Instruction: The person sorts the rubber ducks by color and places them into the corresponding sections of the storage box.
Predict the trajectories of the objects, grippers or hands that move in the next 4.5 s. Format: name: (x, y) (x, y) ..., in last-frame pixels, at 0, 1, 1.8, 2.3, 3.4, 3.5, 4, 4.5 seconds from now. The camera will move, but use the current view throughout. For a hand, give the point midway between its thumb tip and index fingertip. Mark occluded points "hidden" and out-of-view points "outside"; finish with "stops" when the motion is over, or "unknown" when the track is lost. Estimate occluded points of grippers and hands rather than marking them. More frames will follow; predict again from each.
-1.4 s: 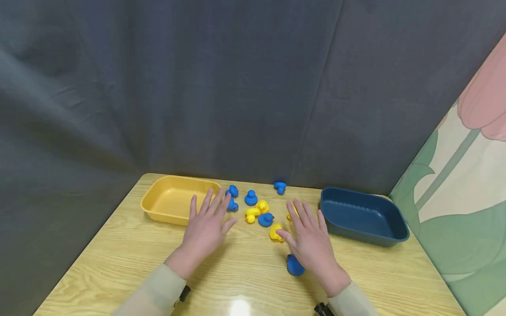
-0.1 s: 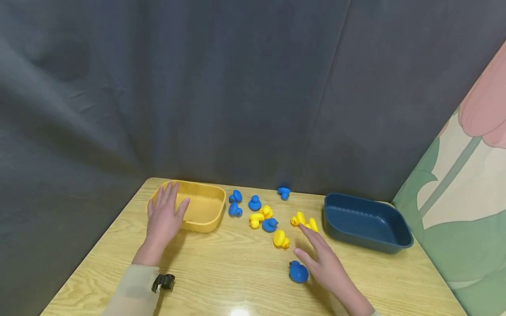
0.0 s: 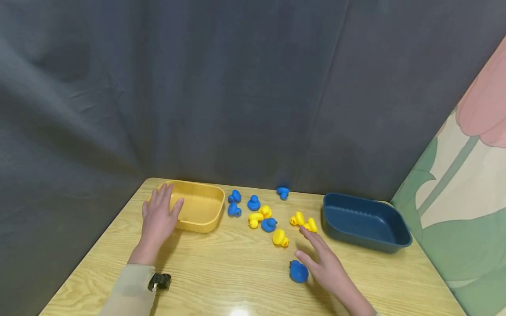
blue rubber duck: (298, 272) (298, 272) (298, 272) (299, 271) (300, 268) (299, 265) (276, 239) (246, 212)
left hand: (182, 192) (157, 195) (156, 199) stops
right hand: (303, 238) (305, 253) (304, 267) (301, 268) (301, 264) (300, 261) (277, 237) (248, 211)

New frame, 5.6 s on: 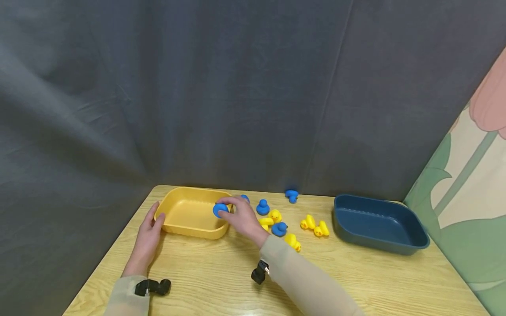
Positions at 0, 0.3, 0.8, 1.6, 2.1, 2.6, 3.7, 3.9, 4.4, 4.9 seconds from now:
right hand: (223, 208) (220, 209) (221, 206) (262, 187) (289, 182) (298, 188) (297, 196) (298, 196) (297, 198) (293, 192)

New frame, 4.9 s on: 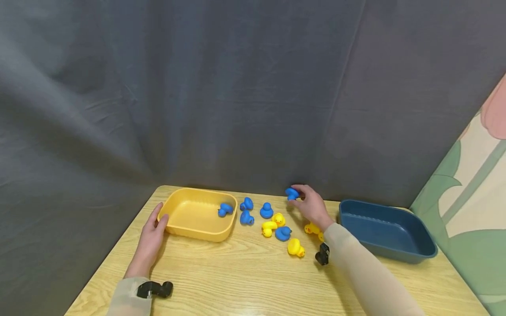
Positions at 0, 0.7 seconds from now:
blue rubber duck: (292, 194) (272, 190)
right hand: (297, 195) (276, 191)

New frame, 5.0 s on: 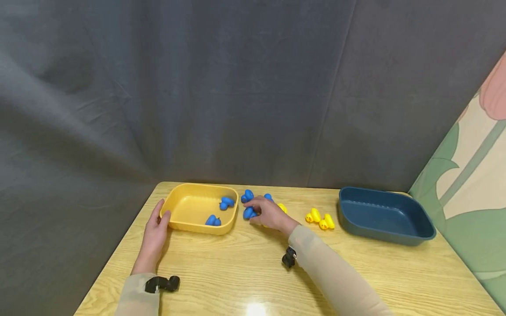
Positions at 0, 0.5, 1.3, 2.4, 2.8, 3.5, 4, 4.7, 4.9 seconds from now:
blue rubber duck: (249, 213) (251, 214) (251, 202) (229, 204) (227, 206) (224, 220) stops
right hand: (252, 213) (253, 217) (253, 205) (232, 206) (230, 208) (239, 198) (249, 191) stops

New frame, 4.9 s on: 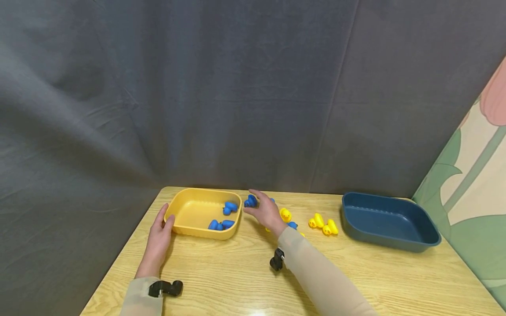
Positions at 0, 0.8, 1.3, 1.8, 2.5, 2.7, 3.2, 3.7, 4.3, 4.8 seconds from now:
blue rubber duck: (251, 201) (251, 203) (251, 205) (253, 209) (257, 212) (258, 212) (257, 204) (246, 201) (231, 205) (228, 206)
right hand: (252, 199) (251, 200) (251, 205) (253, 213) (258, 212) (261, 211) (261, 203) (250, 201) (236, 205) (233, 204)

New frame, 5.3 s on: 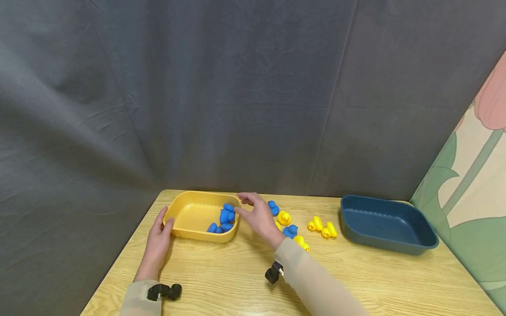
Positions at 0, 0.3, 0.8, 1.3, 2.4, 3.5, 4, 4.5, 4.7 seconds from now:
blue rubber duck: (274, 208) (274, 208) (274, 208) (274, 208) (272, 207) (269, 200) (258, 201) (243, 202) (237, 204)
right hand: (242, 202) (253, 197) (273, 193) (279, 197) (277, 205) (274, 199) (263, 199) (248, 200) (242, 201)

